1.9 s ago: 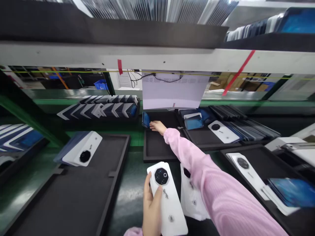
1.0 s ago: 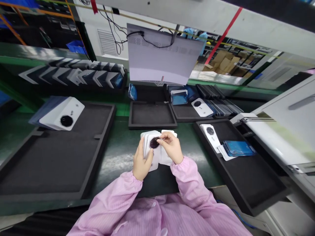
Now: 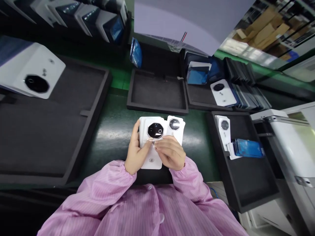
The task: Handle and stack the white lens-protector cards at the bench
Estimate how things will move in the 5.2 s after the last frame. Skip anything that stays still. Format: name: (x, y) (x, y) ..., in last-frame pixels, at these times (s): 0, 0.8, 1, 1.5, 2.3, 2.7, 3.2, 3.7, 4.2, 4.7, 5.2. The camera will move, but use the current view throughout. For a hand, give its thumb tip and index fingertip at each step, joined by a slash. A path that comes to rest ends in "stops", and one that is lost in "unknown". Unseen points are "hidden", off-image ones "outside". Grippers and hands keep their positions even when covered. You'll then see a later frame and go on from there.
white lens-protector card: (153, 144) (154, 144) (154, 145) (157, 148) (174, 139) (177, 134) stops
left hand: (152, 138)/(139, 120) (153, 139)/(139, 121) (153, 139)/(139, 121) (156, 141)/(141, 122) (152, 140)/(140, 123) (152, 143)/(145, 127) (152, 140)/(143, 123) stops
right hand: (158, 149)/(155, 149) (156, 152)/(154, 153) (157, 152)/(154, 154) (161, 142)/(177, 126) (179, 122)/(184, 116) (162, 133)/(166, 131) (157, 145)/(158, 147) (157, 150)/(155, 151) (159, 153)/(156, 155) (158, 149)/(155, 151) (157, 141)/(175, 121)

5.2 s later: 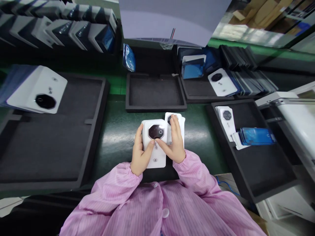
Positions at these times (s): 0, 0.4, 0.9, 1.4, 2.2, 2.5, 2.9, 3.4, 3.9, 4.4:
white lens-protector card: (155, 144) (163, 144) (173, 134) (172, 133) (172, 133) (172, 133) (172, 133) (172, 133) (172, 133) hidden
white lens-protector card: hidden hidden (152, 144) (155, 144) (154, 144) (154, 144) (154, 143) (157, 145) (178, 132) (170, 137)
right hand: (157, 139)/(170, 118) (165, 134)/(166, 124) (173, 126)/(181, 118) (160, 130)/(163, 130) (158, 145)/(156, 146) (159, 145)/(156, 146) (160, 145)/(156, 147) (160, 136)/(167, 119) (184, 118)/(187, 115) (159, 132)/(164, 128)

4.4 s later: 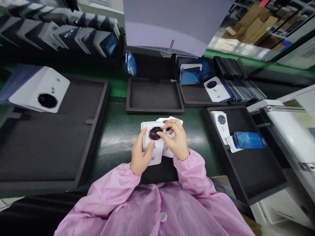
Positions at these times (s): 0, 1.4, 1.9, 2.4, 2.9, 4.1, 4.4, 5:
white lens-protector card: (155, 144) (154, 143) (155, 143) (175, 136) (170, 139) (169, 135) stops
left hand: (153, 142)/(146, 128) (151, 140)/(143, 126) (153, 140)/(145, 126) (149, 137)/(143, 125) (151, 139)/(146, 127) stops
right hand: (158, 133)/(163, 129) (156, 148)/(155, 149) (159, 139)/(161, 133) (179, 126)/(186, 117) (165, 130)/(169, 125) (157, 148)/(155, 148) (157, 148)/(155, 150) (158, 147)/(157, 150)

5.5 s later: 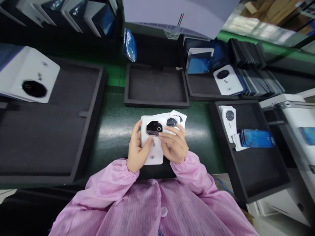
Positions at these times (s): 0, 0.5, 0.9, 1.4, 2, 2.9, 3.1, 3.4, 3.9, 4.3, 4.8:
white lens-protector card: (154, 141) (163, 141) (173, 135) (169, 134) (169, 134) (169, 134) (169, 134) (169, 134) (169, 134) hidden hidden
white lens-protector card: hidden hidden (151, 143) (157, 145) (153, 144) (154, 142) (154, 142) (154, 142) (156, 144) (160, 146) (173, 136)
left hand: (152, 137)/(141, 120) (153, 135)/(143, 121) (150, 133)/(140, 119) (156, 142)/(149, 126) (153, 136)/(143, 120) (153, 137)/(143, 121) (153, 137)/(143, 121) (153, 138)/(143, 121) (155, 139)/(147, 123) (154, 137)/(147, 124) (153, 136)/(144, 122)
right hand: (163, 138)/(160, 140) (170, 129)/(176, 117) (176, 124)/(182, 114) (164, 131)/(167, 130) (158, 147)/(155, 149) (159, 147)/(155, 149) (159, 146)/(156, 150) (159, 146)/(156, 150) (166, 135)/(163, 134) (170, 130)/(175, 120) (176, 122)/(182, 116)

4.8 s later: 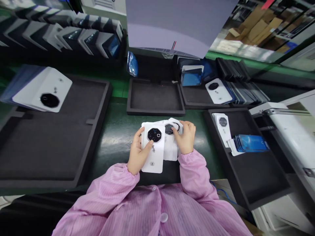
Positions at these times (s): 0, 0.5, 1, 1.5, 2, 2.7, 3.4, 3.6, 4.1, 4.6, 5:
white lens-protector card: (153, 149) (156, 149) (154, 148) (154, 147) (153, 147) (154, 147) (156, 146) (164, 143) (171, 137) stops
left hand: (153, 140)/(144, 128) (156, 144)/(150, 130) (153, 141)/(145, 128) (153, 140)/(145, 128) (153, 141)/(144, 128) (152, 141)/(144, 129) (153, 141)/(144, 128) (151, 140)/(144, 129) (150, 138)/(140, 127) (154, 145)/(145, 130) (156, 146)/(147, 131)
right hand: (173, 128)/(178, 123) (161, 136)/(164, 135) (158, 147)/(156, 148) (157, 151)/(154, 150) (157, 151)/(154, 150) (157, 148)/(155, 149) (157, 141)/(168, 122) (165, 136)/(174, 123) (170, 132)/(175, 124) (162, 138)/(165, 133) (163, 137)/(167, 133)

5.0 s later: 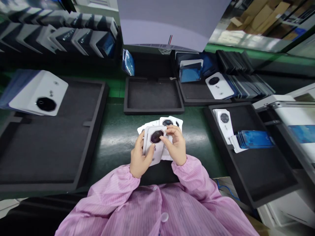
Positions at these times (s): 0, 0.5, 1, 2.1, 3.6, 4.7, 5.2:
white lens-protector card: (155, 146) (152, 147) (151, 146) (153, 147) (170, 134) stops
left hand: (154, 146)/(145, 131) (152, 141)/(141, 128) stops
right hand: (161, 136)/(165, 132) (156, 145)/(156, 148) (154, 151)/(150, 151) (157, 140)/(164, 127) (155, 151)/(152, 153) (157, 152)/(154, 152) (158, 148)/(155, 148)

